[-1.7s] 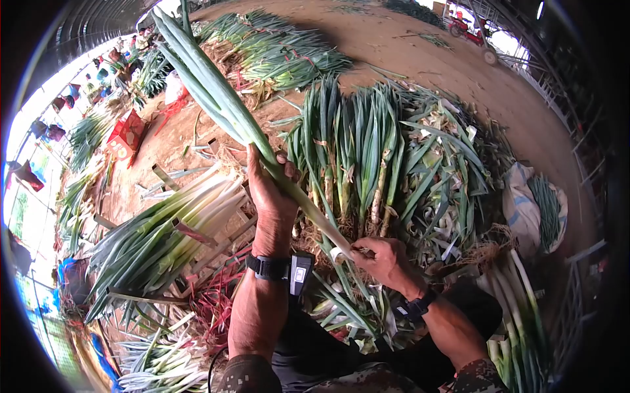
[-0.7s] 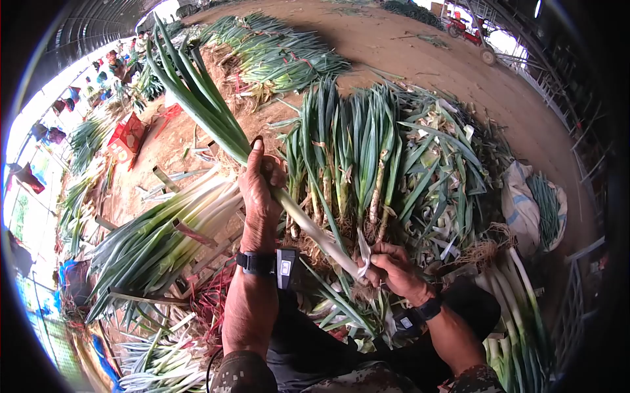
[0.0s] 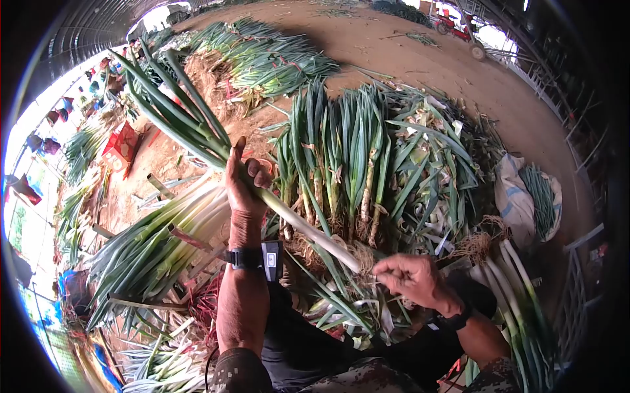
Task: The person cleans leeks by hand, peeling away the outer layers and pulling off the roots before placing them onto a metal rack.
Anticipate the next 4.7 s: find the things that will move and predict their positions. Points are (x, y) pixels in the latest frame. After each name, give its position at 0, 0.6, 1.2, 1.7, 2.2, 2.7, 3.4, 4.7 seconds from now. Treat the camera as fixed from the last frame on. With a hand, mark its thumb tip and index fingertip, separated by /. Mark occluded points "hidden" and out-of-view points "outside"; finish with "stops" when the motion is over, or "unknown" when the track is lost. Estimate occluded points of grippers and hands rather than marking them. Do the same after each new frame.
long leek with green leaves: (236, 169) (235, 168) (232, 174) (220, 174) (221, 175) (230, 169) (232, 167) (265, 144)
left hand: (232, 152)/(246, 139) (238, 154)/(253, 148) (233, 156)/(252, 151) (209, 161)/(242, 153) (204, 166)/(247, 163) (206, 167)/(256, 169) (216, 165)/(260, 171) (311, 176)/(333, 172)
right hand: (380, 281)/(379, 271) (336, 241)/(334, 235) (340, 232)/(341, 232) (381, 249)/(380, 255) (366, 288)/(375, 286) (333, 259)/(330, 252) (325, 251)/(326, 246) (339, 247)/(345, 246)

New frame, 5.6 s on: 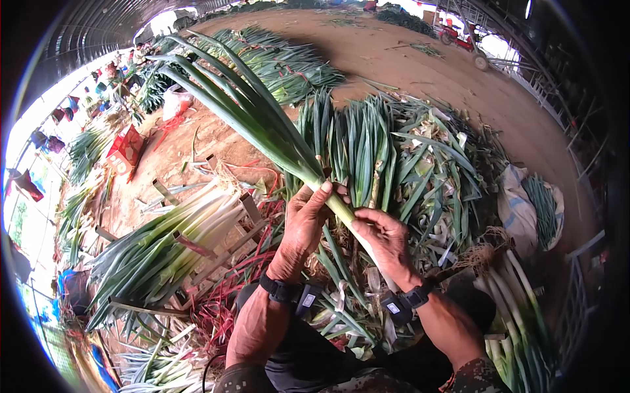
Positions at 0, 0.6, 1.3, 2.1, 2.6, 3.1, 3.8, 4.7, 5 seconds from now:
long leek with green leaves: (305, 173) (300, 174) (276, 168) (257, 169) (244, 171) (250, 173) (264, 174) (269, 177) (272, 181)
left hand: (325, 184)/(333, 178) (321, 184)/(327, 174) (285, 168)/(293, 171) (262, 165)/(273, 166) (248, 165)/(260, 169) (252, 166)/(261, 166) (272, 168)/(270, 169) (277, 173)/(277, 177) (277, 171)/(282, 176)
right hand: (358, 227)/(358, 214) (362, 225)/(358, 216) (376, 283)/(376, 280) (364, 272)/(365, 268) (377, 289)/(376, 283) (368, 252)/(377, 241) (367, 258)/(367, 254) (359, 268)/(365, 264) (360, 272)/(365, 268)

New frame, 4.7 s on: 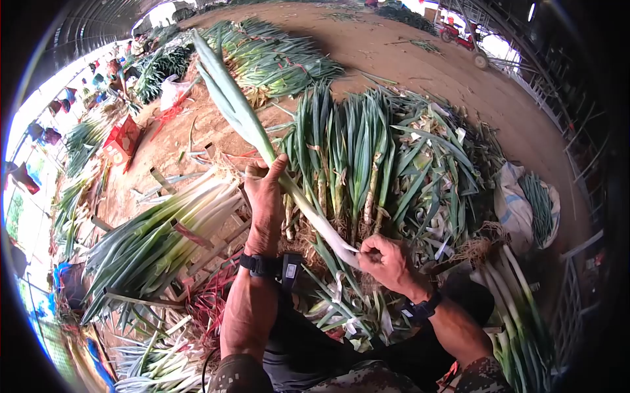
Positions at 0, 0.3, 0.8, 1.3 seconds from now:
long leek with green leaves: (272, 162) (274, 166) (262, 163) (258, 163)
right hand: (361, 255)/(366, 251) (362, 260)/(367, 255) (373, 321)/(372, 315) (367, 260)/(370, 256)

